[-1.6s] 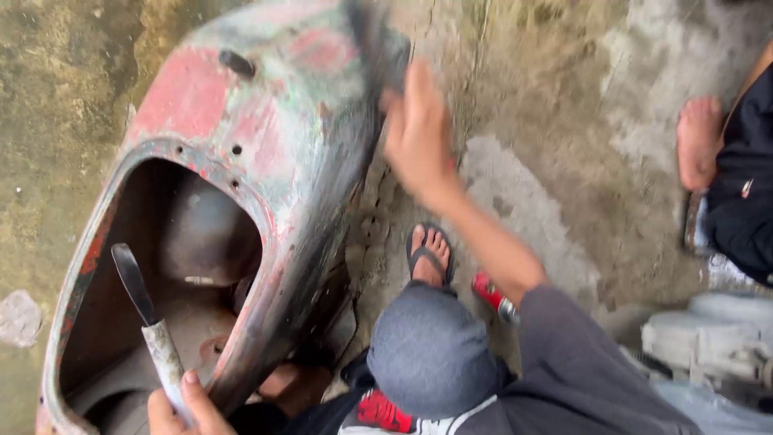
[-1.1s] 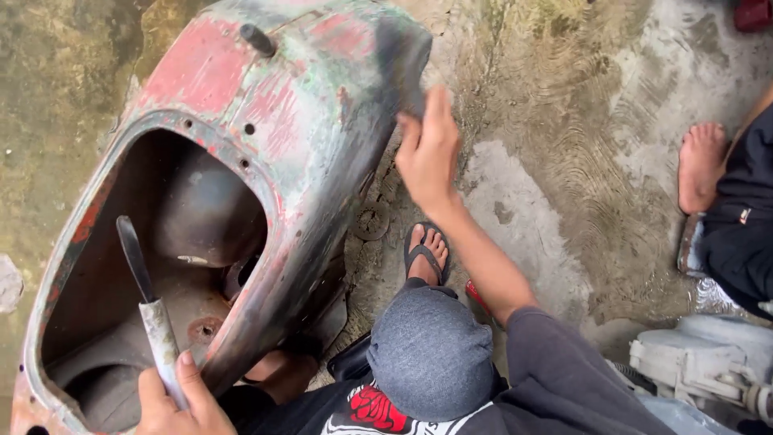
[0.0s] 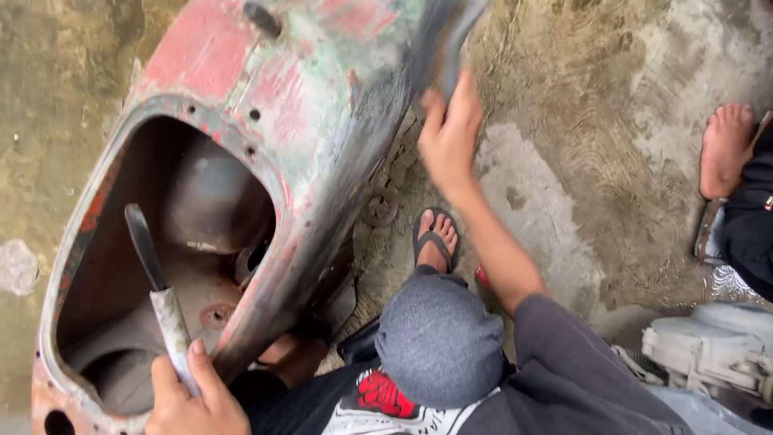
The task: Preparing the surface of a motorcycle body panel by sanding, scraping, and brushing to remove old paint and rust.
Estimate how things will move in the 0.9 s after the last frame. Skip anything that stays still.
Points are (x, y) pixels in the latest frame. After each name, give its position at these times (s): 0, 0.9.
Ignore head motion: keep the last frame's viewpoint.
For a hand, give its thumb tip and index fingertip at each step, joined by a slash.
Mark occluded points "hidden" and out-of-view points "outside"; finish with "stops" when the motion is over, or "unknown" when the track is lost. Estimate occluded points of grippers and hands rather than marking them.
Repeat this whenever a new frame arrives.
wire brush with red handle: (444, 70) (457, 36)
right hand: (436, 94)/(460, 54) (442, 73)/(468, 38)

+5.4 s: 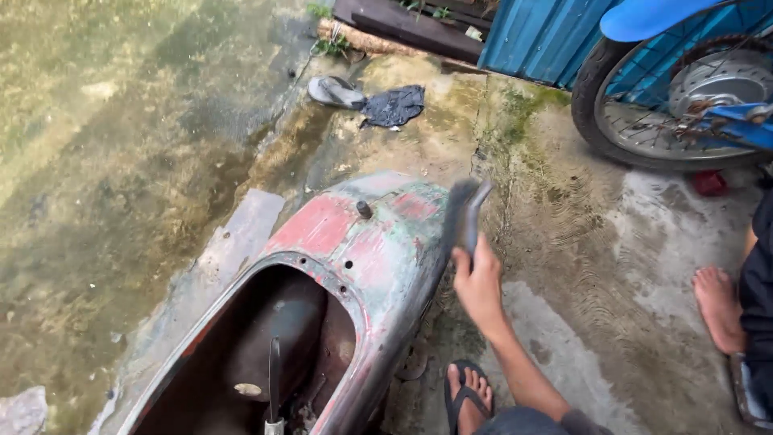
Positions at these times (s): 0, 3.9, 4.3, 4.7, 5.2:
wire brush with red handle: (466, 232) (443, 258) (466, 230) (419, 273) (454, 223)
right hand: (453, 261)/(469, 238) (454, 273)/(452, 253) (461, 258)/(466, 239) (428, 290)/(431, 262) (448, 244)/(454, 227)

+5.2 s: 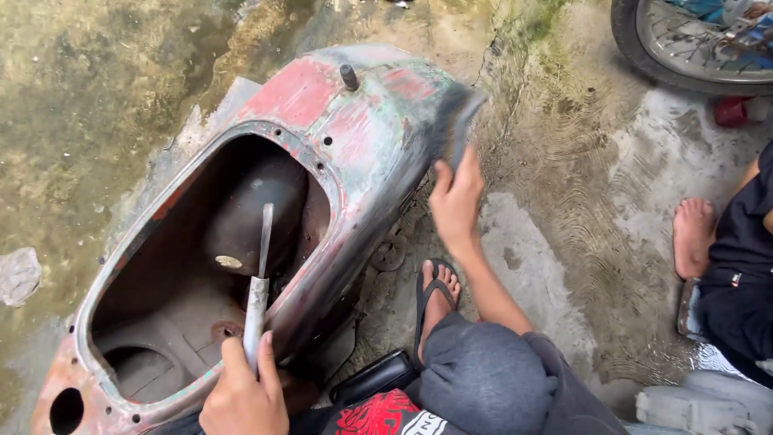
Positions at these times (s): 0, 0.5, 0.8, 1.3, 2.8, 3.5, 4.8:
wire brush with red handle: (454, 143) (453, 145) (439, 153) (436, 161) (382, 169) (377, 146) (401, 133)
scraper knife with white handle: (260, 282) (264, 282) (267, 284) (271, 285) (307, 306) (295, 309) (308, 314)
left hand: (262, 338)/(245, 355) (267, 340)/(248, 362) (266, 343)/(247, 364) (272, 343)/(254, 363) (303, 366)/(291, 372) (289, 385)/(284, 384) (297, 389)/(291, 389)
right hand: (445, 166)/(453, 148) (441, 167)/(449, 151) (429, 170)/(432, 157) (429, 180)/(429, 170) (399, 187)/(399, 181) (403, 168)/(394, 139) (390, 147)/(390, 131)

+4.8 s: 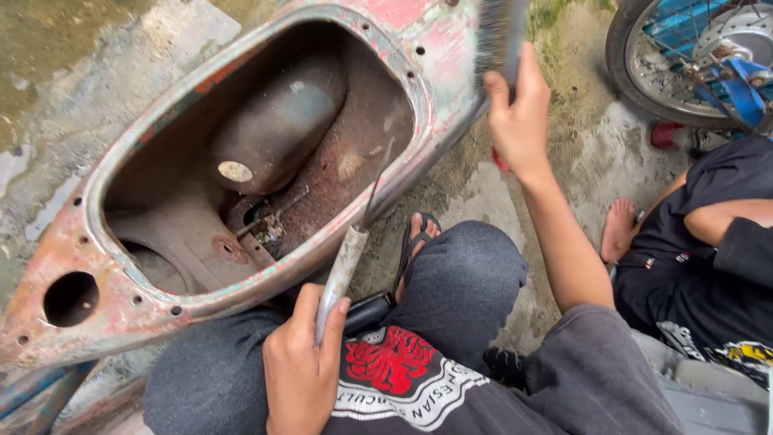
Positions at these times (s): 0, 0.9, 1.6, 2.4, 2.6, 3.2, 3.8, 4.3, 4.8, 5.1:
wire brush with red handle: (507, 58) (526, 102) (528, 95) (487, 70) (501, 83) (551, 130) (469, 79) (439, 81) (503, 27) (473, 41)
scraper knife with white handle: (359, 232) (349, 233) (345, 234) (345, 224) (349, 223) (341, 219) (330, 206) (300, 212) (299, 222) (303, 225)
left hand: (341, 308)/(330, 308) (336, 306)/(330, 303) (332, 305)/(325, 305) (331, 298)/(327, 308) (333, 294)/(328, 306) (331, 289)/(326, 301) (318, 279)/(313, 280) (297, 289)/(306, 300) stops
right hand: (487, 72)/(495, 53) (493, 112)/(526, 75) (516, 109)/(516, 89) (526, 28)/(529, 64) unknown

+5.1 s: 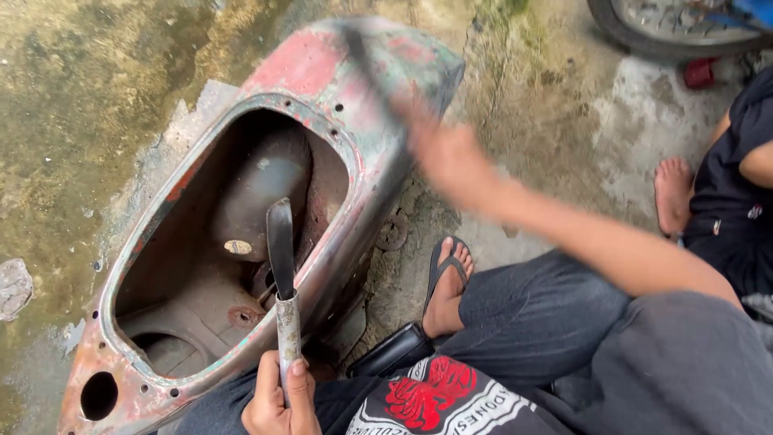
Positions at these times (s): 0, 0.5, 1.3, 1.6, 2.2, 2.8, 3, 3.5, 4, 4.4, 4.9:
wire brush with red handle: (382, 99) (392, 101) (382, 165) (410, 122) (413, 126) (425, 100) (406, 136) (449, 94) (408, 141) (364, 186) (477, 81)
scraper knife with white handle: (287, 300) (297, 312) (299, 307) (296, 302) (301, 300) (302, 295) (304, 294) (308, 295) (310, 293) (310, 293) (303, 304)
left hand: (294, 359)/(307, 367) (304, 373)/(319, 375) (304, 371)/(316, 377) (305, 368)/(316, 373) (308, 363)/(317, 369) (311, 362)/(318, 371) (311, 362)/(319, 369) (311, 361)/(318, 371) (315, 361)/(321, 366) (314, 358)/(320, 371) (310, 368)/(322, 377)
right hand: (411, 151)/(394, 116) (430, 130)/(420, 88) (431, 176)/(415, 145) (441, 153)/(427, 109) (434, 151)/(418, 110) (444, 130)/(429, 88) (434, 147)/(419, 105) (453, 124)/(447, 75) (437, 153)/(422, 109) (399, 194)/(370, 165) (479, 102)/(474, 85)

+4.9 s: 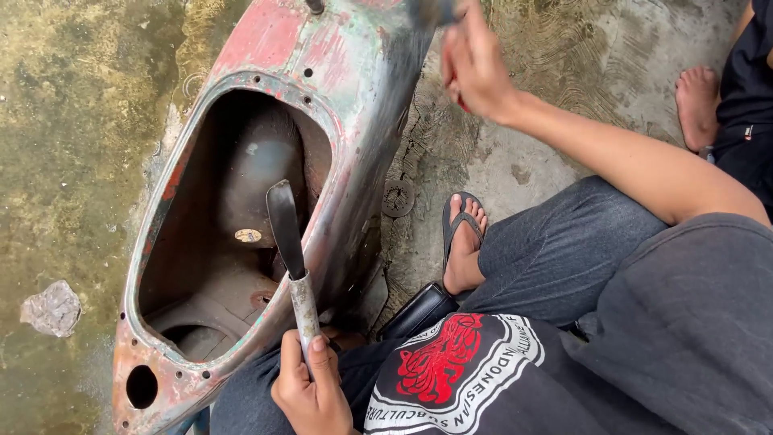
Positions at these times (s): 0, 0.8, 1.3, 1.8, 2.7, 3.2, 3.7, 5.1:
wire brush with red handle: (440, 17) (412, 152) (504, 48) (503, 33) (486, 60) (471, 95) (477, 131) (493, 157)
scraper knife with white handle: (298, 278) (293, 278) (235, 327) (193, 357) (203, 254) (360, 174) (446, 131) (447, 136)
left hand: (313, 336)/(328, 344) (308, 338)/(325, 349) (264, 380)/(284, 386) (232, 396)/(261, 410) (252, 271)/(266, 274) (155, 378)/(192, 375) (445, 162)/(427, 165) (445, 158)/(448, 170)
right hand: (446, 40)/(437, 22) (435, 120)/(446, 119) (503, 6)/(499, 29) (498, 35)/(491, 50) (479, 80)/(475, 80) (469, 109)/(471, 104) (483, 136)/(478, 136) (492, 173)/(504, 162)

